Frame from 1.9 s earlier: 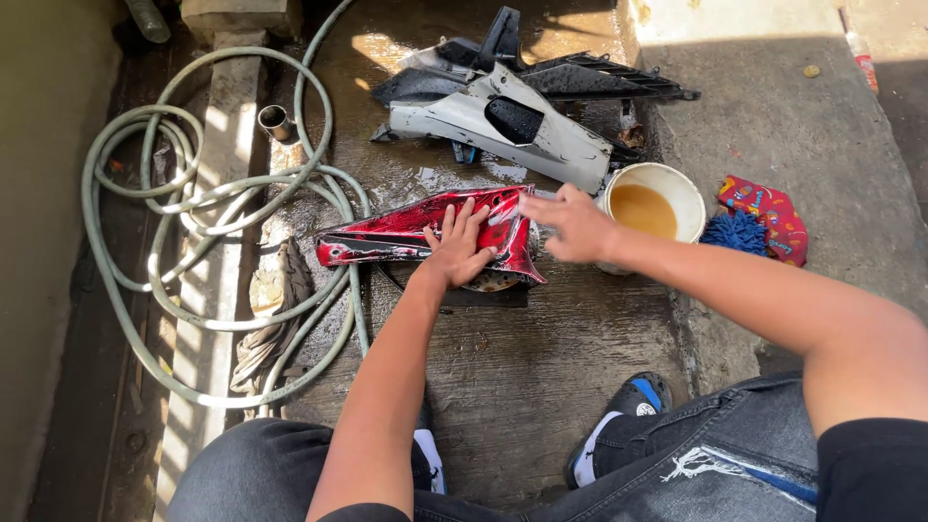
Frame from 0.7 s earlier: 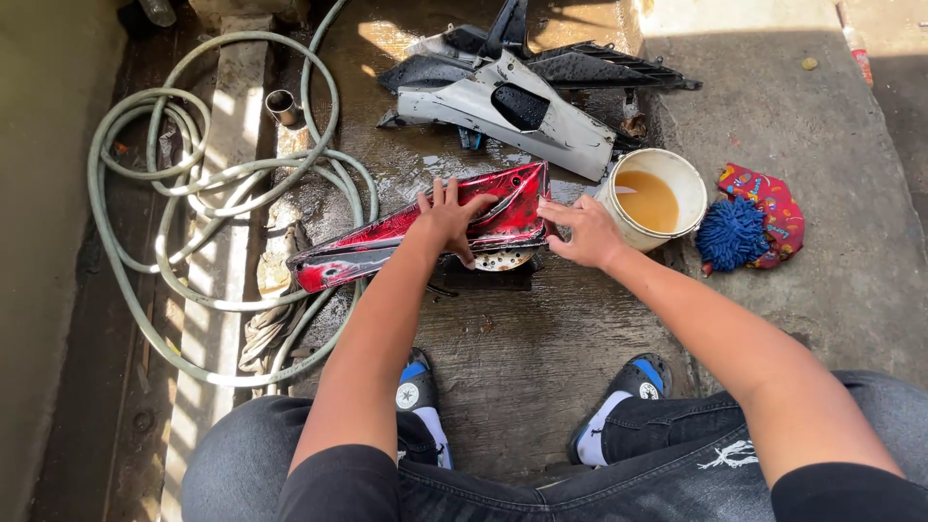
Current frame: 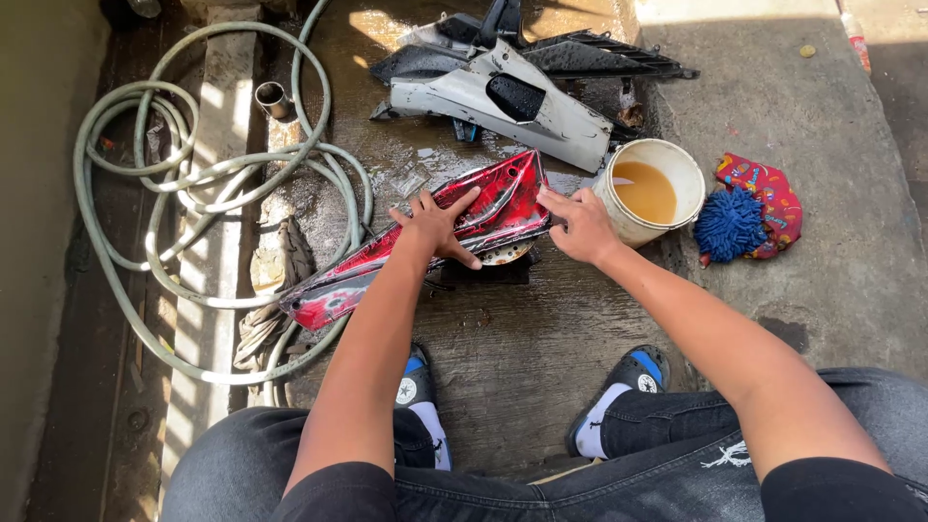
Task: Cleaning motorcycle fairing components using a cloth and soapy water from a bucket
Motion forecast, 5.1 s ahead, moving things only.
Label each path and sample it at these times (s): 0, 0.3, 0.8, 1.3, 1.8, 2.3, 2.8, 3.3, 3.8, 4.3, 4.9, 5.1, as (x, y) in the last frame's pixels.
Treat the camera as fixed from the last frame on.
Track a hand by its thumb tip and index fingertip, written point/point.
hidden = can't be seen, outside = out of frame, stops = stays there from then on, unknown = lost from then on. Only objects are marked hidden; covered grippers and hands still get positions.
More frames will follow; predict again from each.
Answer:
left hand: (485, 268)/(474, 189) (495, 258)/(488, 187) (505, 249)/(504, 188) (502, 256)/(502, 190) (501, 258)/(500, 189) (500, 257)/(499, 185) stops
right hand: (557, 229)/(537, 199) (557, 228)/(537, 196) (529, 248)/(501, 225) (527, 256)/(499, 231) (540, 262)/(516, 232) (549, 256)/(529, 222) (520, 224)/(514, 192) (519, 208)/(520, 178) (528, 206)/(522, 177) (539, 219)/(523, 189) (532, 200)/(521, 171) (530, 190)/(520, 163)

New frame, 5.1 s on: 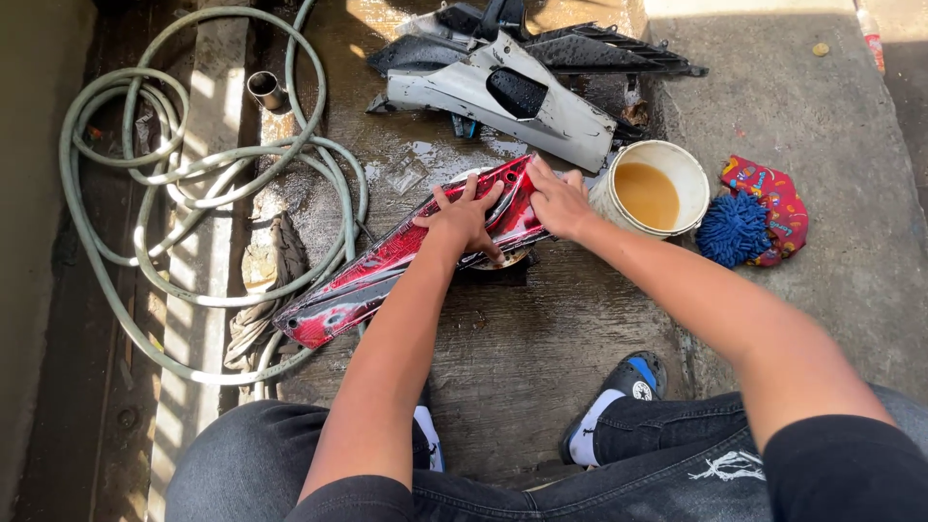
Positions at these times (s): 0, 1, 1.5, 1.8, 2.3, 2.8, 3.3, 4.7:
red and black motorcycle fairing panel: (428, 249) (434, 255) (438, 252) (442, 251) (470, 215) (478, 223) (486, 214) (483, 227)
left hand: (504, 265)/(499, 188) (501, 264)/(497, 187) (489, 277)/(483, 191) (482, 275)/(468, 191) (517, 236)/(483, 158) (496, 262)/(480, 186) (496, 261)/(480, 186) (502, 254)/(472, 185)
right hand: (536, 197)/(526, 168) (538, 260)/(524, 224) (533, 248)/(520, 210) (529, 243)/(522, 201) (534, 234)/(525, 188) (531, 238)/(524, 195) (532, 232)/(509, 197) (524, 234)/(493, 230)

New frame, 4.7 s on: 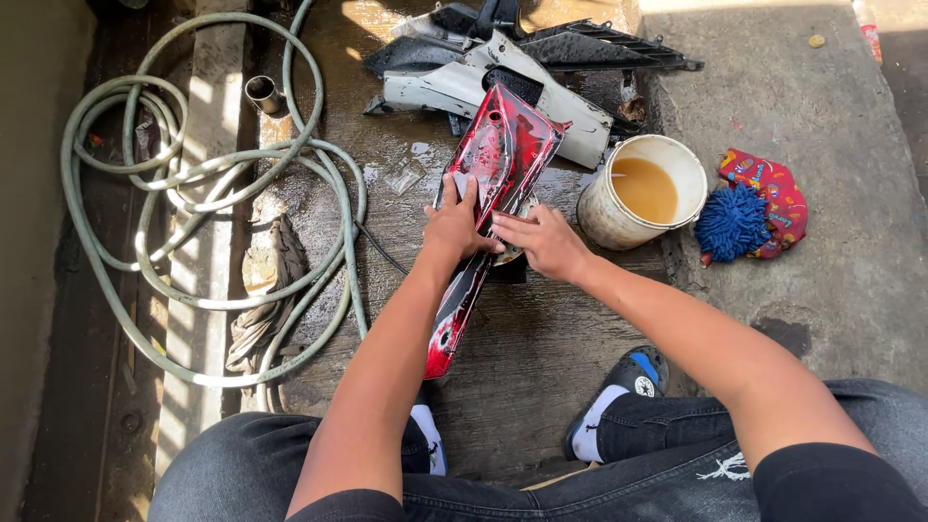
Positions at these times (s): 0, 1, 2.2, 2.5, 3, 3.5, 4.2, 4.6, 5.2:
left hand: (502, 250)/(471, 180) (493, 266)/(485, 182) (486, 265)/(483, 181) stops
right hand: (523, 229)/(493, 225) (533, 207)/(501, 195) (518, 230)/(487, 228) (521, 227)/(490, 223) (530, 219)/(502, 214) (533, 228)/(502, 226) (523, 233)/(489, 232) (519, 227)/(483, 224) (515, 241)/(483, 237)

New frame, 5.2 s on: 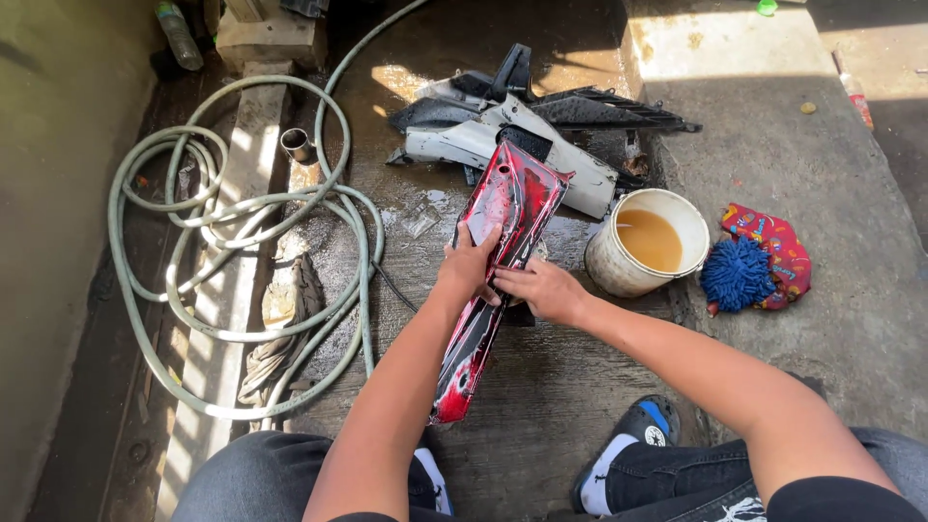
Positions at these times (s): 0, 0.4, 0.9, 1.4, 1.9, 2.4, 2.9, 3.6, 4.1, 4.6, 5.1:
right hand: (527, 281)/(497, 277) (518, 273)/(500, 270) (532, 262)/(506, 254) (528, 269)/(499, 263) (529, 265)/(502, 260) (524, 282)/(498, 281) (521, 283)/(492, 278) (534, 303)/(499, 304) (541, 270)/(513, 266) (534, 263)/(510, 266) (530, 254)/(507, 254)

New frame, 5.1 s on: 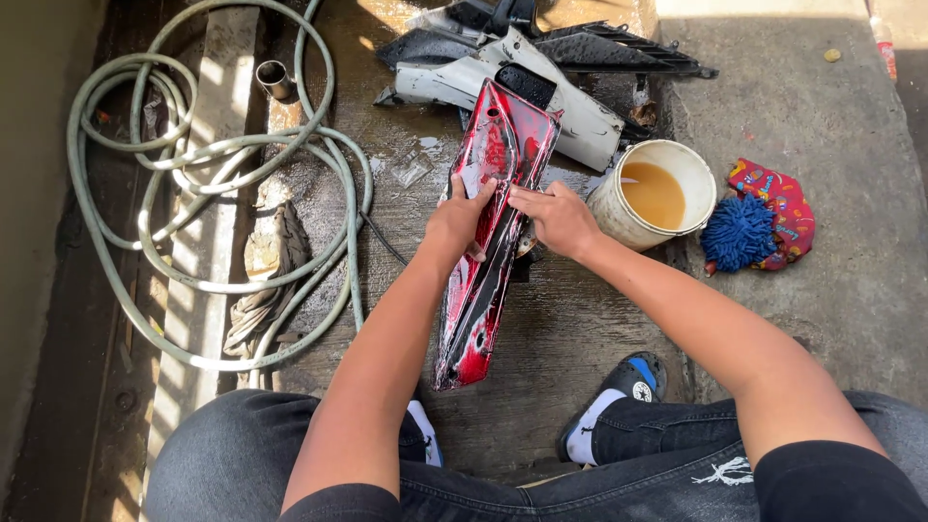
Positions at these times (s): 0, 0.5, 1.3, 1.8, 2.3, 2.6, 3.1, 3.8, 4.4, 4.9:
right hand: (528, 209)/(504, 209) (520, 248)/(488, 244) (539, 209)/(510, 206) (549, 214)/(518, 211) (541, 235)/(510, 237) (530, 242)/(499, 247) (523, 236)/(492, 238) (518, 243)/(491, 249) (524, 229)/(495, 233) (525, 223)/(494, 222)

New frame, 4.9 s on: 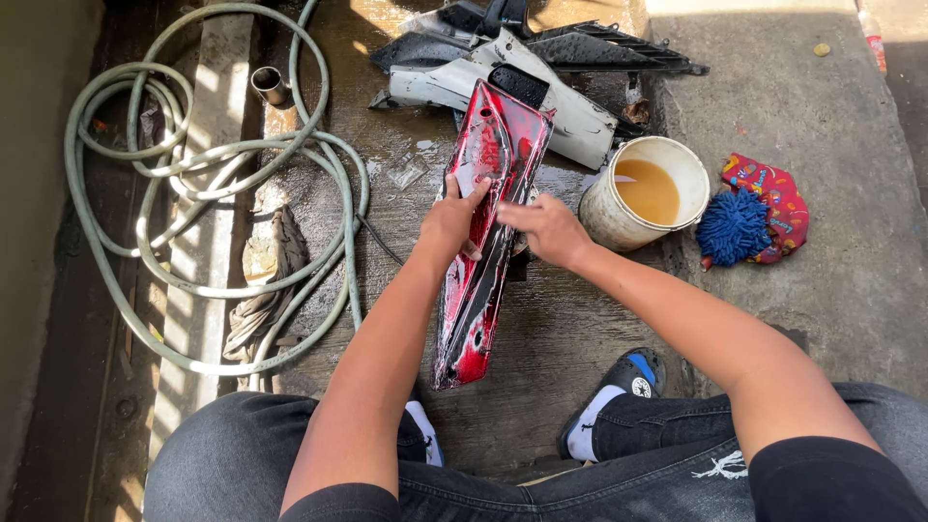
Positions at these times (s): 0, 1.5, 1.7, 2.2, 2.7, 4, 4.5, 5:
red and black motorcycle fairing panel: (484, 223) (486, 222) (484, 236) (495, 195) (494, 206) stops
left hand: (477, 262)/(485, 182) (485, 247)/(456, 188) (486, 255)/(457, 190) (487, 224)/(485, 168) (474, 263)/(484, 181) stops
right hand: (521, 226)/(490, 225) (523, 214)/(534, 183) (520, 212)/(530, 183) (535, 184)/(547, 155) (547, 198)/(518, 173) (515, 249)/(484, 254) (529, 230)/(497, 227) (513, 254)/(486, 254)

